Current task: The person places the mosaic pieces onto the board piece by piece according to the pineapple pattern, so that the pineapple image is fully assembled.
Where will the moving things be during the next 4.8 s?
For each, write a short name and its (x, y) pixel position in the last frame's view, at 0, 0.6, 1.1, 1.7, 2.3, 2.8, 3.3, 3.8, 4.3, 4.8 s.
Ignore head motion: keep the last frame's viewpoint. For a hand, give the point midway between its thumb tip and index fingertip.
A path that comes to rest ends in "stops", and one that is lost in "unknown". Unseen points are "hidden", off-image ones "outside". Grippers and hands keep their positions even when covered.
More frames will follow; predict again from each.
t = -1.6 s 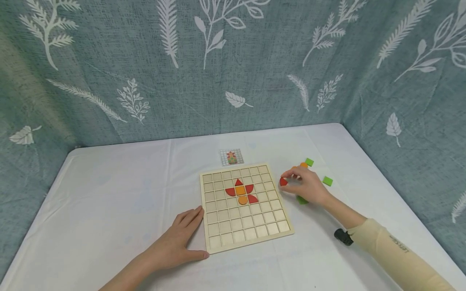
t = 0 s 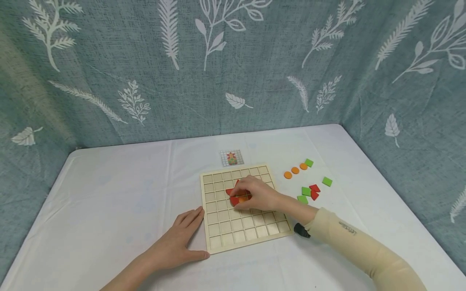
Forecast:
right hand: (224, 201) (224, 202) (229, 197) (243, 191) (257, 188) (270, 186) (281, 185) (290, 182) (294, 185) (296, 189)

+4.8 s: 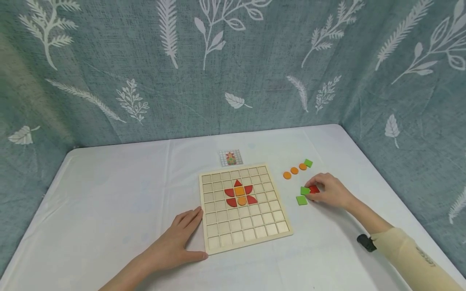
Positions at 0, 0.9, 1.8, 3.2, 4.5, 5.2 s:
green square tile: (305, 191) (283, 189) (248, 205) (244, 212) stops
right hand: (295, 190) (274, 189) (240, 204) (236, 210) (276, 177) (276, 176)

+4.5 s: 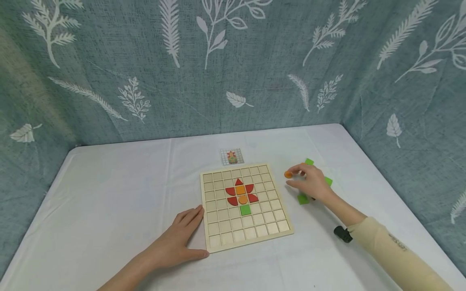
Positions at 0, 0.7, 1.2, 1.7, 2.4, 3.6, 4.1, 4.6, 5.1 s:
orange round tile: (288, 175) (288, 175) (286, 175) (272, 187) (257, 206) stops
right hand: (277, 176) (277, 175) (276, 176) (262, 188) (246, 206) (246, 205) (272, 176) (284, 168) (284, 168)

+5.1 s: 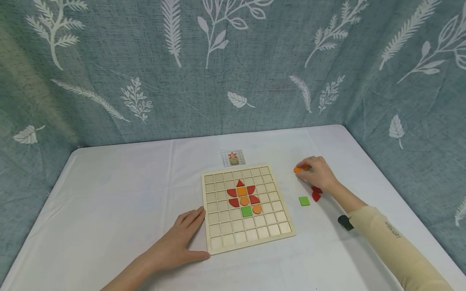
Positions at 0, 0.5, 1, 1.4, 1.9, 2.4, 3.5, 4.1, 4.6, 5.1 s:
orange round tile: (298, 170) (290, 172) (274, 183) (252, 200) (236, 212) stops
right hand: (286, 169) (279, 172) (262, 183) (242, 200) (225, 212) (225, 212) (259, 198) (288, 186) (314, 180) (317, 181)

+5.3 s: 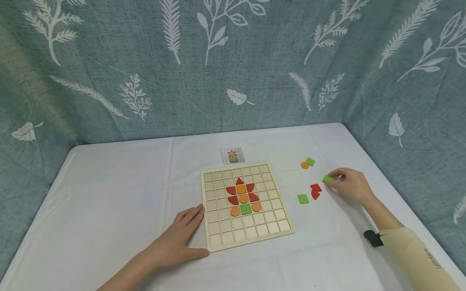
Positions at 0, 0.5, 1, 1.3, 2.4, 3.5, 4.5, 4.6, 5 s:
green square tile: (328, 179) (301, 182) (276, 196) (266, 205) (259, 216) stops
right hand: (315, 179) (289, 183) (265, 197) (256, 204) (248, 216) (300, 163) stops

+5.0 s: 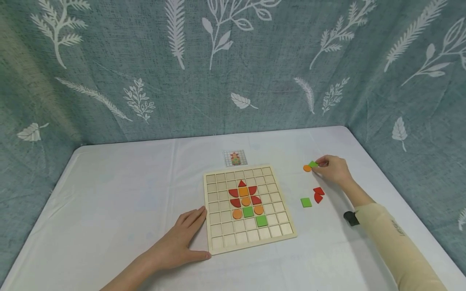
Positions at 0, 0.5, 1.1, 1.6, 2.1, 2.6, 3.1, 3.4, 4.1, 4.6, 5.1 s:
green square tile: (314, 164) (299, 166) (262, 193) (244, 213) (239, 224) stops
right hand: (304, 166) (290, 167) (254, 193) (236, 212) (231, 222) (231, 223) (244, 209) (263, 189) (294, 168) stops

